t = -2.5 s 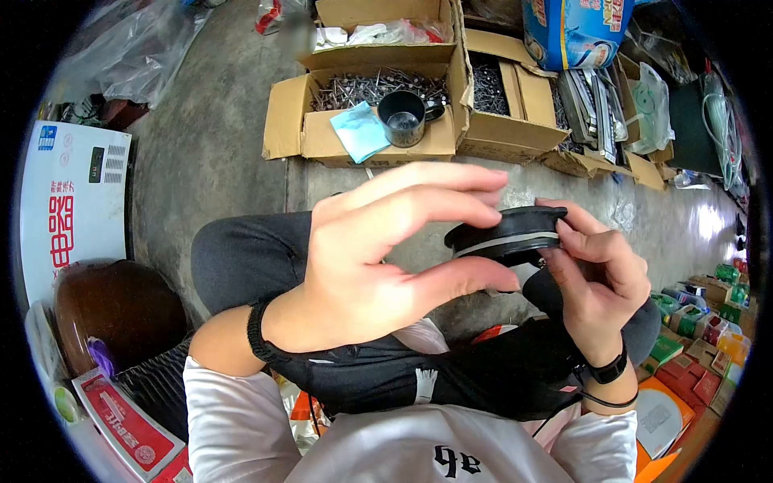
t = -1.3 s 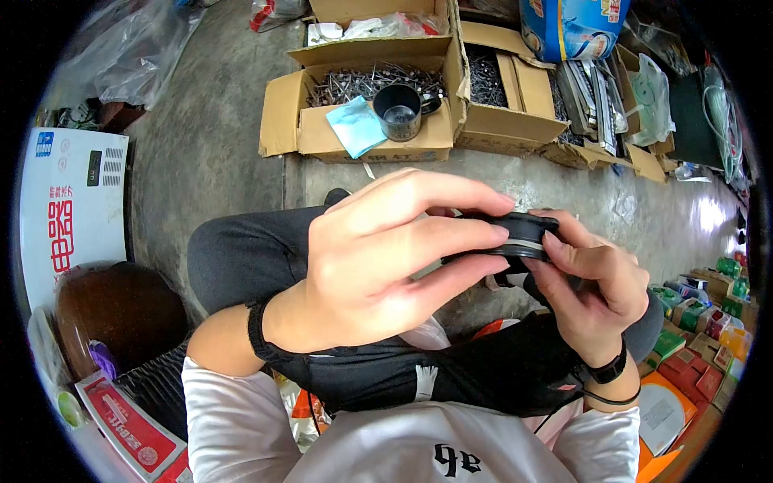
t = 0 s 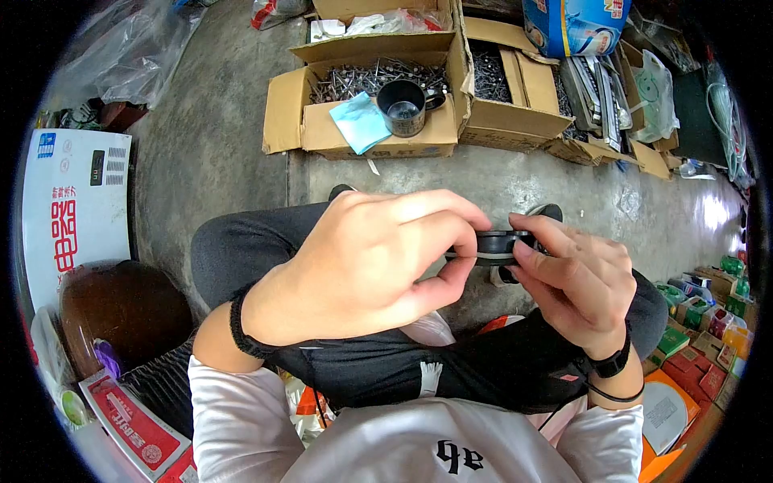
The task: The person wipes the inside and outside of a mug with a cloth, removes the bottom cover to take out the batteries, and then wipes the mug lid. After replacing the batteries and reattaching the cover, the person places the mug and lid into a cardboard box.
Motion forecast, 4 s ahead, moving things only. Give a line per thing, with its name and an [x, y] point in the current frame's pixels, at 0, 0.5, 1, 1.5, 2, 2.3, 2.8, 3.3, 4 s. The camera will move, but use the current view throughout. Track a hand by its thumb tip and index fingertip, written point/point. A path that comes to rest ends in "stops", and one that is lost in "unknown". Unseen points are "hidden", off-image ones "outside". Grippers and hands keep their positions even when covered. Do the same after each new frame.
black round mug lid with grey seal: [493, 246] [497, 237] [508, 231] [499, 239] [492, 259] [486, 245] [486, 266] [479, 278] [512, 256]
left hand: [444, 267]/[455, 256] [452, 254]/[461, 239] [469, 275]/[481, 203] [474, 275]/[492, 222] [472, 298]/[500, 242] [469, 283]/[497, 229] [477, 300]/[502, 250] [492, 320]/[521, 185] [472, 280]/[459, 154]
right hand: [516, 261]/[528, 255] [520, 261]/[534, 248] [533, 270]/[557, 244] [538, 261]/[552, 245] [538, 274]/[545, 268] [550, 268]/[557, 263] [526, 280]/[534, 276] [512, 311]/[516, 247] [550, 263]/[550, 242]

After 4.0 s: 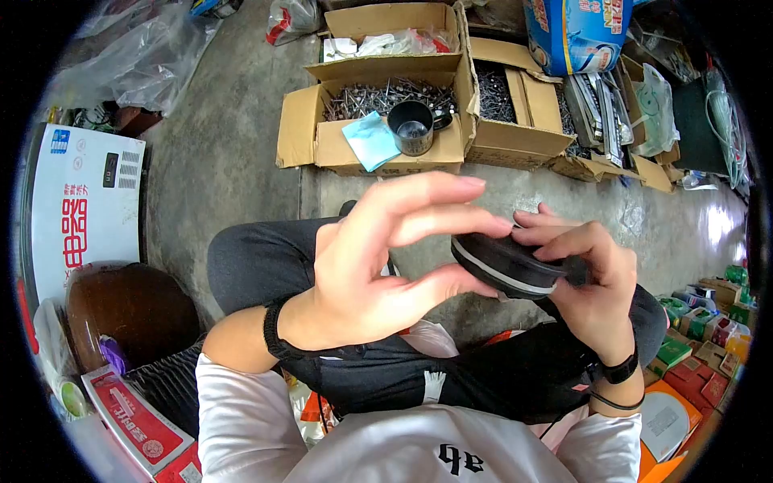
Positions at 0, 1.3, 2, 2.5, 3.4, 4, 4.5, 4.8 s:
left hand: [471, 284]/[458, 175] [476, 289]/[490, 229] [482, 295]/[500, 254] [481, 274]/[488, 236] [476, 261]/[474, 221] [480, 263]/[484, 227] [487, 266]/[480, 229] [487, 258]/[458, 214]
right hand: [545, 272]/[543, 252] [546, 290]/[567, 247] [550, 284]/[553, 278] [549, 283]/[565, 266] [555, 285]/[565, 274] [552, 286]/[565, 283] [559, 280]/[571, 279] [562, 285]/[578, 270]

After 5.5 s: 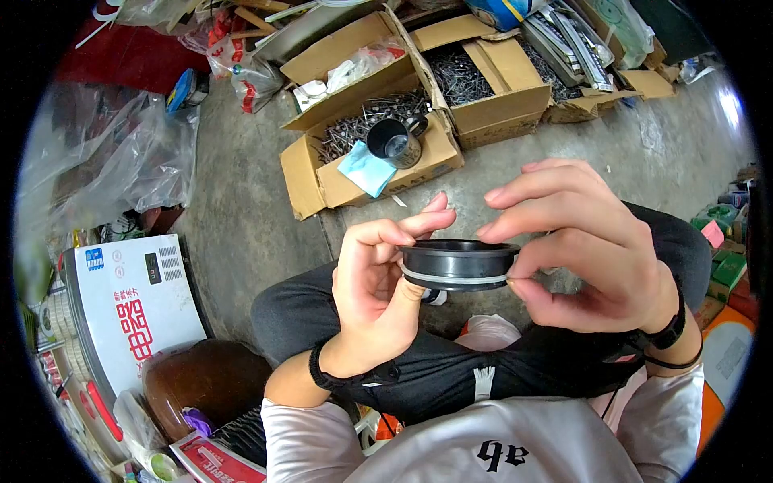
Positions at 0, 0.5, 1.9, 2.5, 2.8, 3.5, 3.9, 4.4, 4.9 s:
black round mug lid with grey seal: [458, 263] [456, 258] [471, 279] [471, 279] [468, 283] [474, 283] [470, 290] [463, 255] [474, 260]
left hand: [435, 278]/[408, 237] [436, 275]/[409, 235] [449, 301]/[446, 274] [448, 293]/[444, 273] [464, 306]/[437, 288] [463, 306]/[443, 289] [443, 340]/[432, 288] [400, 273]/[427, 243] [464, 295]/[451, 254]
right hand: [527, 276]/[534, 269] [536, 274]/[540, 256] [518, 284]/[499, 251] [516, 282]/[497, 255] [502, 297]/[492, 266] [500, 292]/[497, 269] [518, 318]/[495, 262] [522, 269]/[522, 212] [500, 289]/[494, 245]

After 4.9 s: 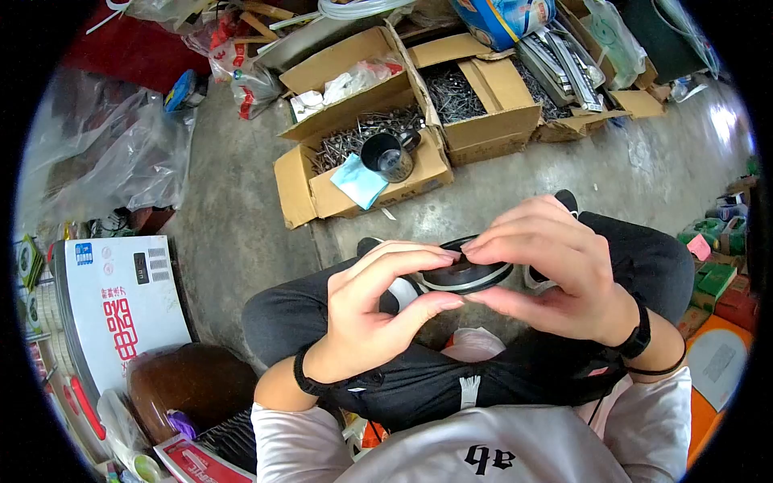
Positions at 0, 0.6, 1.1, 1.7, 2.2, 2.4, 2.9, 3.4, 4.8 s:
black round mug lid with grey seal: [464, 267] [477, 263] [464, 268] [429, 262] [375, 226] [369, 144] [373, 155] [368, 158] [384, 153]
left hand: [453, 301]/[442, 262] [439, 306]/[415, 244] [445, 303]/[446, 281] [417, 287]/[408, 249] [351, 269]/[337, 226] [339, 260]/[298, 213] [405, 284]/[395, 264] [406, 284]/[396, 270] [484, 308]/[452, 261]
right hand: [487, 294]/[482, 253] [502, 277]/[509, 238] [480, 293]/[476, 277] [464, 322]/[423, 215] [425, 287]/[354, 218] [377, 177]/[361, 119] [397, 179]/[362, 132] [338, 148]/[359, 131] [404, 153]/[390, 136]

